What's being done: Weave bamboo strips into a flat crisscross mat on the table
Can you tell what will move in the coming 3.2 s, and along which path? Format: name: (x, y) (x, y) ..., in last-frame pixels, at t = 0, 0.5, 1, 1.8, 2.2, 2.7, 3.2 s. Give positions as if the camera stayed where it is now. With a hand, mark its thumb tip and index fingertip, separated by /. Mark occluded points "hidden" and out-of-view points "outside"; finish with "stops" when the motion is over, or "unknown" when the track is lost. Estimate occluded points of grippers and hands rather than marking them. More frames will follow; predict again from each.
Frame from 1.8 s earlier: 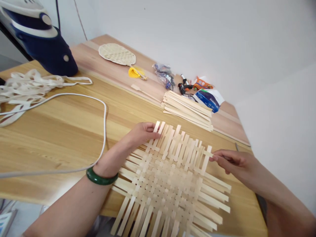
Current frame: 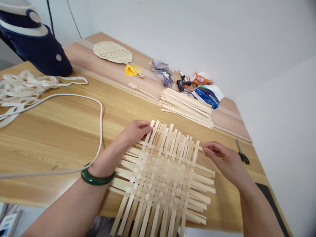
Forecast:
woven bamboo strip mat: (163, 179) (165, 177) (163, 177) (163, 178) (160, 177) (159, 174) (161, 174)
flat bamboo weaving strip: (175, 140) (176, 137) (175, 138) (168, 140) (166, 137) (167, 137) (168, 135)
left hand: (156, 129)/(153, 133) (156, 126)/(153, 130) (154, 127)/(154, 128) (155, 168)/(160, 147) (155, 170)/(159, 149) (155, 146)/(153, 127) (154, 145)/(152, 130)
right hand: (204, 149)/(204, 152) (205, 147)/(205, 149) (201, 147)/(201, 150) (195, 154)/(190, 151) (190, 146)/(188, 144) (192, 150)/(190, 148) (187, 140)/(186, 135)

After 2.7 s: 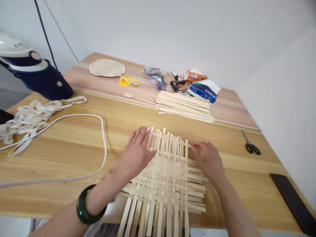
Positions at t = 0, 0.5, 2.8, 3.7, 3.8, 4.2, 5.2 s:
flat bamboo weaving strip: (168, 139) (168, 137) (175, 141) (172, 144) stops
thin bamboo sliver: hidden hidden (216, 131) (197, 133) (198, 133) (219, 134) hidden
left hand: (155, 150)/(151, 132) (155, 149)/(151, 134) (151, 134)/(150, 140) (151, 142)/(152, 130) (157, 144)/(158, 130) (178, 171)/(180, 149) (173, 162)/(172, 141)
right hand: (193, 148)/(192, 146) (186, 139)/(185, 134) (216, 128)/(216, 130) (195, 138)/(194, 140) (195, 138)/(195, 139) (215, 133)/(216, 137) unknown

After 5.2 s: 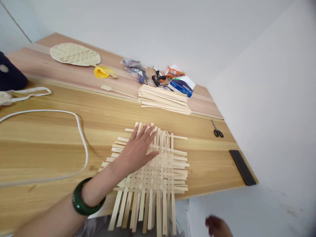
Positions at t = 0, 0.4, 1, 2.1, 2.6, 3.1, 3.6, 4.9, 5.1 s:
woven bamboo strip mat: (151, 167) (151, 169) (149, 159) (148, 151) (147, 148) stops
flat bamboo weaving strip: (157, 134) (157, 134) (149, 125) (151, 125) (151, 121) (151, 123) (151, 125) stops
left hand: (157, 150)/(156, 132) (146, 170)/(146, 148) (149, 161)/(145, 141) (142, 130)/(134, 117) (148, 130)/(141, 115) (147, 129)/(141, 119) (147, 130)/(142, 123) (149, 143)/(144, 127) (150, 143)/(145, 127)

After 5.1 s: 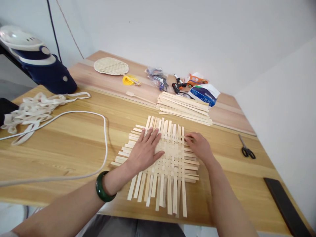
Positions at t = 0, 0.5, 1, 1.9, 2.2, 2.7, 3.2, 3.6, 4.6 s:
left hand: (164, 151)/(161, 134) (166, 155)/(162, 135) (167, 149)/(163, 132) (167, 146)/(163, 134) (167, 146)/(163, 134) (162, 142)/(158, 128) stops
right hand: (187, 138)/(185, 138) (187, 139)/(189, 143) (177, 136)/(174, 133) (172, 138)/(169, 136) (173, 138)/(169, 136) (179, 141)/(176, 136) (177, 141)/(173, 137) stops

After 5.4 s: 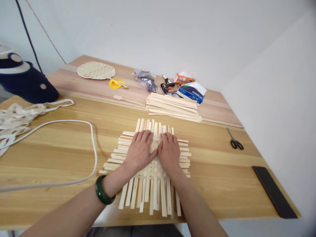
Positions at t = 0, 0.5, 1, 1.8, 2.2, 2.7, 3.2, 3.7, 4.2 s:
left hand: (157, 146)/(154, 135) (159, 143)/(154, 135) (159, 143)/(152, 136) (163, 155)/(161, 139) (166, 149)/(165, 137) (169, 148)/(166, 137) (170, 145)/(167, 134) (170, 146)/(168, 136) (169, 145)/(167, 131)
right hand: (163, 142)/(160, 135) (166, 141)/(160, 137) (167, 143)/(161, 137) (171, 150)/(172, 139) (174, 146)/(174, 138) (176, 143)/(174, 138) stops

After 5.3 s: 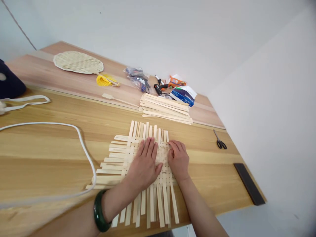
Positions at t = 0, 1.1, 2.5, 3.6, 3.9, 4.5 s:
left hand: (162, 162)/(157, 143) (150, 151)/(148, 140) (161, 148)/(160, 141) (156, 149)/(158, 138) (141, 158)/(137, 140) (143, 162)/(134, 142)
right hand: (173, 148)/(167, 142) (172, 146)/(167, 143) (168, 147)/(162, 140) (173, 147)/(169, 140) (175, 143)/(172, 141) (173, 144)/(173, 147)

